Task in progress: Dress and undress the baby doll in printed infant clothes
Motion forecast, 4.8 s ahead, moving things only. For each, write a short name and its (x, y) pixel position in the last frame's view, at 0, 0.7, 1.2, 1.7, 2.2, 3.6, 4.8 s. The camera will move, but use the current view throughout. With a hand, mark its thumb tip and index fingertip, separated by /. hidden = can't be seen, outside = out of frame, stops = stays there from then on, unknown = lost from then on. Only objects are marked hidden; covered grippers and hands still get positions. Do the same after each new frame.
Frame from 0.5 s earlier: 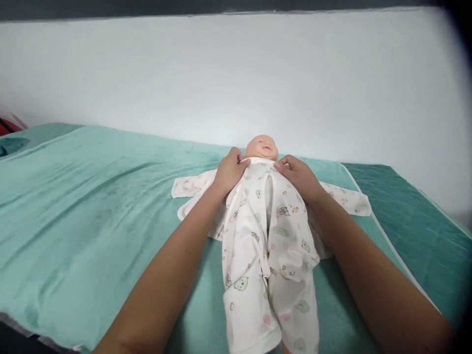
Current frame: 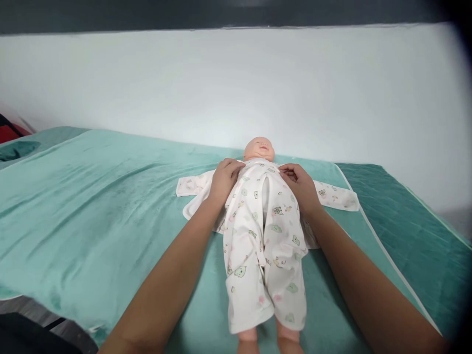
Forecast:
white printed baby pants: (264, 233) (265, 250) (265, 266) (266, 253) (264, 273) (270, 277) (260, 241)
left hand: (238, 170)/(247, 168) (222, 279)/(227, 277) (223, 301)/(224, 311) (229, 341)/(235, 332) outside outside (246, 232)/(246, 211)
right hand: (280, 174)/(279, 170) (275, 322)/(275, 302) outside outside/(262, 344) outside outside (284, 250)/(279, 241)

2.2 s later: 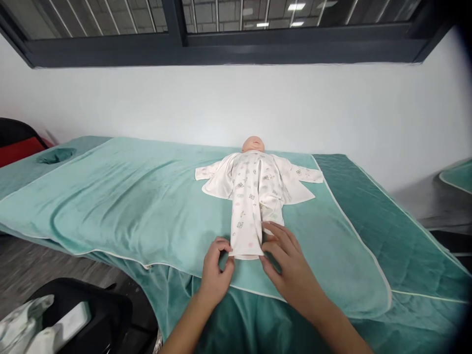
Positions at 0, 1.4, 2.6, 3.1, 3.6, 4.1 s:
left hand: (230, 255)/(231, 253) (263, 257)/(275, 254) (246, 196)/(246, 183) (247, 202)/(246, 189) (246, 203)/(246, 185) (242, 199)/(242, 194)
right hand: (268, 255)/(263, 253) (295, 263)/(294, 266) (271, 205)/(268, 202) (273, 204)/(270, 202) (269, 200)/(266, 194) (270, 203)/(267, 195)

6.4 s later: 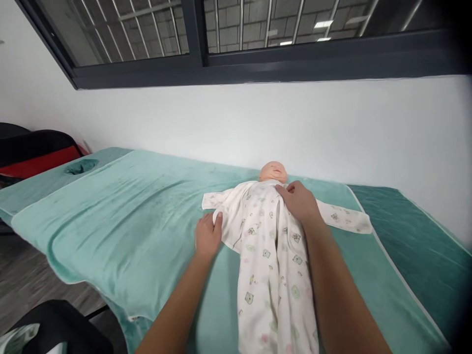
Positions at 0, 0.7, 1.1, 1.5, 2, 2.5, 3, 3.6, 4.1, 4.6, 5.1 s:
left hand: (220, 214)/(220, 225) (289, 241)/(293, 227) (272, 179)/(274, 181) (281, 174)/(278, 177) (274, 181)/(275, 182) (274, 181)/(274, 185) (276, 178)/(272, 188) (273, 182)/(276, 180) (272, 181)/(280, 182) (270, 187)/(273, 188) (277, 195)/(276, 196)
right hand: (281, 186)/(290, 191) (282, 180)/(286, 186) (285, 178)/(286, 183) (285, 174)/(284, 177) (281, 178)/(280, 181) (279, 181)/(278, 185) (278, 184)/(274, 187) (286, 178)/(281, 185) (283, 178)/(278, 185) (279, 190)/(279, 187) (283, 194)/(283, 199)

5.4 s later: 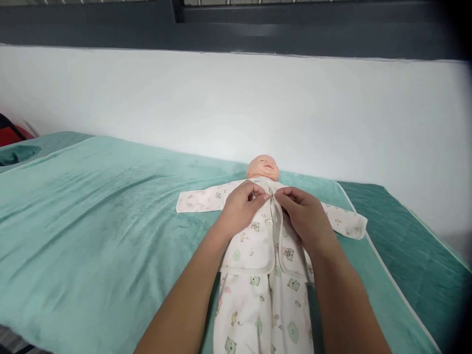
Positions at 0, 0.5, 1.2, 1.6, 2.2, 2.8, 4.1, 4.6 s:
left hand: (267, 195)/(264, 200) (268, 194)/(265, 201) (270, 198)/(267, 204) (267, 200)/(269, 203) (274, 214)/(270, 215) (273, 219)/(266, 219) (276, 216)/(267, 215) (273, 216)/(268, 215)
right hand: (277, 194)/(274, 200) (275, 197)/(272, 197) (269, 206)/(270, 199) (268, 207)/(271, 199) (280, 229)/(293, 243) (274, 211)/(279, 228) (277, 204)/(274, 219) (276, 205)/(273, 217)

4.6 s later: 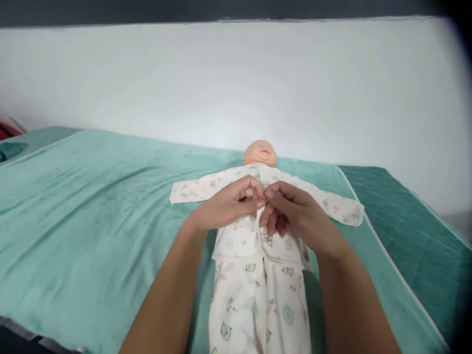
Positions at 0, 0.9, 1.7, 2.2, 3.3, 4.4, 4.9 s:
left hand: (265, 202)/(260, 201) (254, 210)/(256, 205) (262, 211)/(259, 206) (244, 182)/(244, 182) (178, 206)/(179, 188) (171, 204)/(178, 190) (170, 207)/(175, 192)
right hand: (268, 190)/(265, 204) (265, 193)/(262, 203) (266, 199)/(261, 202) (282, 183)/(280, 184) (332, 233)/(344, 218) stops

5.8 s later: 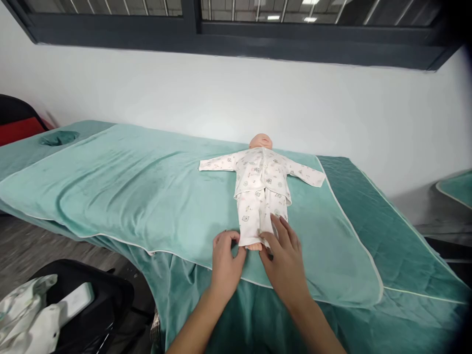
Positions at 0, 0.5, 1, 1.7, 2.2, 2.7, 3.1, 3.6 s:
left hand: (240, 244)/(241, 240) (243, 253)/(246, 243) (265, 245)/(272, 240) (251, 252)/(256, 243) (246, 253)/(251, 246) (241, 177)/(241, 177) (251, 172)/(247, 166) (250, 170)/(246, 166)
right hand: (266, 243)/(261, 238) (280, 259)/(278, 239) (291, 252)/(291, 250) (291, 259)/(290, 253) (297, 259)/(296, 244) (288, 181)/(286, 182) (283, 177)/(277, 173) (285, 176)/(278, 170)

